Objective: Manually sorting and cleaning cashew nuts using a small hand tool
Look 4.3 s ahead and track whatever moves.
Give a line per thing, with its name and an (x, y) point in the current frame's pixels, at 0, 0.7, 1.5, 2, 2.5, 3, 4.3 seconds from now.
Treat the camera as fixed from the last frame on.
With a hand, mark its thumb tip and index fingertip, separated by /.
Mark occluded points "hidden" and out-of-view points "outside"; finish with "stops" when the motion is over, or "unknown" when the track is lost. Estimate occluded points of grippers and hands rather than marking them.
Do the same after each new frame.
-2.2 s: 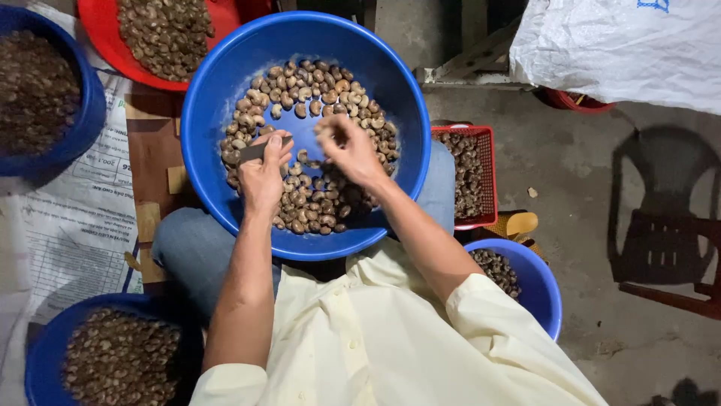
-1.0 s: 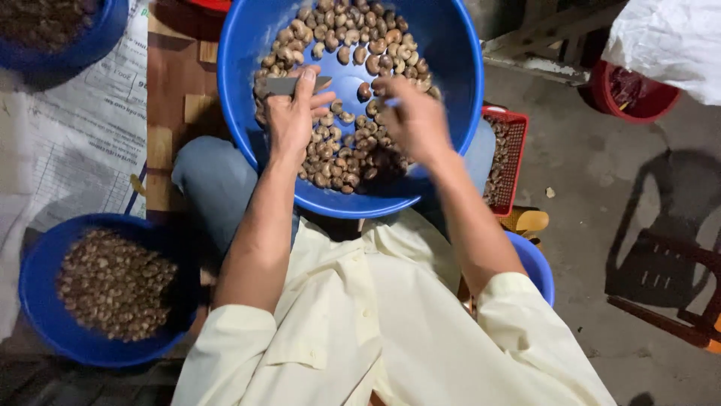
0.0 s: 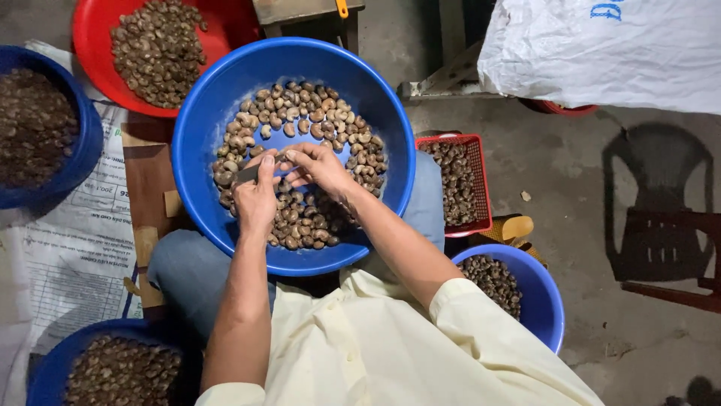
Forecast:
small dark metal knife: (250, 174) (245, 173) (248, 172) (238, 168) (247, 161) (257, 160) (252, 168)
cashew nut: (282, 157) (281, 155) (283, 159) (376, 120) hidden hidden hidden
right hand: (290, 153)/(284, 151) (289, 156)/(287, 151) (289, 169)/(286, 156) (376, 126)/(378, 113) (467, 173)/(484, 164) (335, 153)/(321, 138) (294, 155)/(294, 142)

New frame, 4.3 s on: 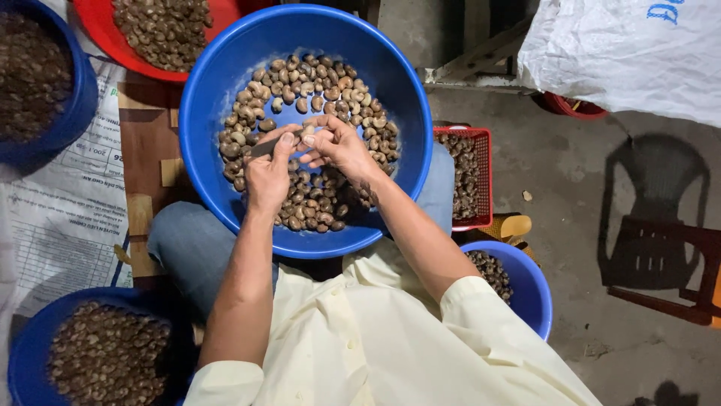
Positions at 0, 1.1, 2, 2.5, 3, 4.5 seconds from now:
left hand: (285, 136)/(295, 128) (287, 138)/(296, 130) (298, 143)/(302, 137) (295, 142)/(299, 135) (300, 141)/(304, 134) (281, 132)/(288, 126)
right hand: (308, 137)/(308, 123) (316, 131)/(308, 116) (309, 148)/(303, 124) (307, 149)/(303, 126) (311, 147)/(303, 132) (367, 128)/(357, 105)

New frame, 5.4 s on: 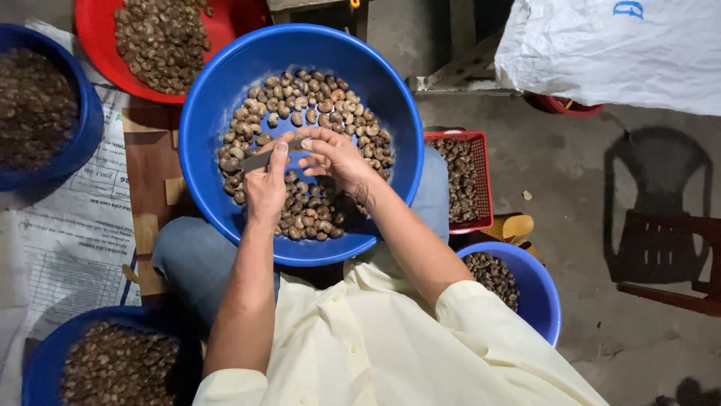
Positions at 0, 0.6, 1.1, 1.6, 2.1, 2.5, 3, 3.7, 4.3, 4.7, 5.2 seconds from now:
right hand: (307, 144)/(301, 133) (306, 147)/(298, 135) (303, 152)/(297, 136) (303, 153)/(299, 138) (311, 135)/(301, 133) (304, 146)/(298, 136) (300, 152)/(298, 136) (476, 159)/(481, 149) (340, 151)/(329, 131) (330, 160)/(332, 143) (305, 151)/(310, 145)

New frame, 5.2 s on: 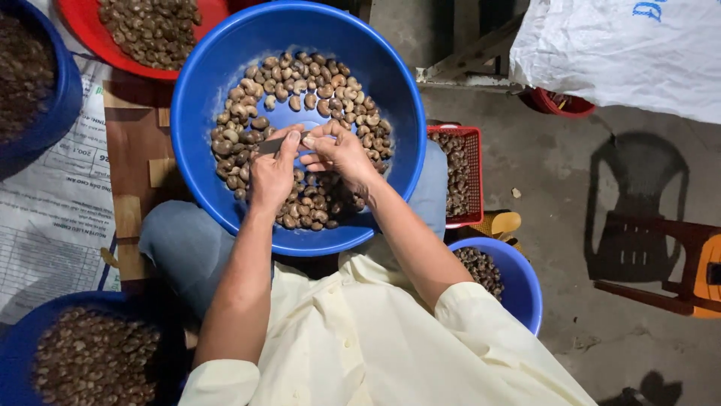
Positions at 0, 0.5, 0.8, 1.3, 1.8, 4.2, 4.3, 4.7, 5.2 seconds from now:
small dark metal knife: (273, 145) (268, 148) (273, 149) (265, 147) (257, 140) (269, 144) stops
cashew nut: (306, 136) (305, 136) (310, 136) (305, 134) (449, 111) hidden hidden hidden hidden
left hand: (294, 136)/(300, 129) (290, 135)/(297, 128) (298, 140)/(301, 133) (292, 136)/(298, 129) (280, 130)/(283, 123) (289, 138)/(295, 134) stops
right hand: (309, 141)/(313, 135) (311, 137)/(314, 133) (309, 139)/(308, 128) (312, 138)/(305, 128) (440, 125)/(447, 103) unknown

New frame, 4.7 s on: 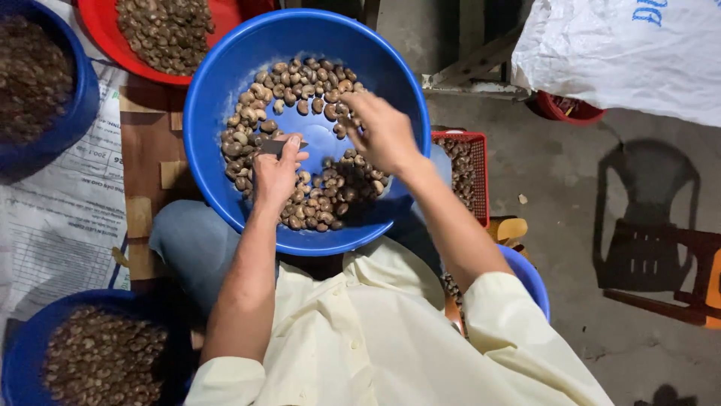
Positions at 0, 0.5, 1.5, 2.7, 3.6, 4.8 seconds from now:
right hand: (353, 125)/(343, 94) (347, 136)/(342, 122) (317, 148)/(316, 138) (321, 148)/(316, 136) (321, 145)/(316, 134) (476, 148)/(473, 149)

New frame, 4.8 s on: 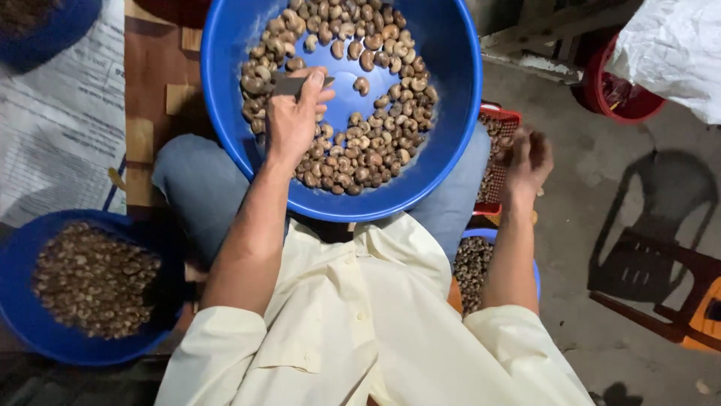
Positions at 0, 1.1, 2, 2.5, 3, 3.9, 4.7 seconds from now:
small dark metal knife: (292, 86) (265, 82) (292, 80) (306, 88) (291, 87) (288, 89) (282, 84)
cashew nut: hidden hidden hidden hidden hidden (329, 86) (432, 93)
left hand: (319, 79)/(324, 72) (280, 63)/(284, 50) (307, 75)/(311, 66) (322, 86)/(327, 82) (318, 84)/(320, 80) (317, 80)/(324, 75) (309, 74)/(317, 72)
right hand: (523, 133)/(518, 133) (299, 173)/(275, 151) (378, 119)/(378, 82) (355, 130)/(349, 104) (321, 136)/(321, 115) (338, 87)/(337, 89) (433, 91)/(437, 82)

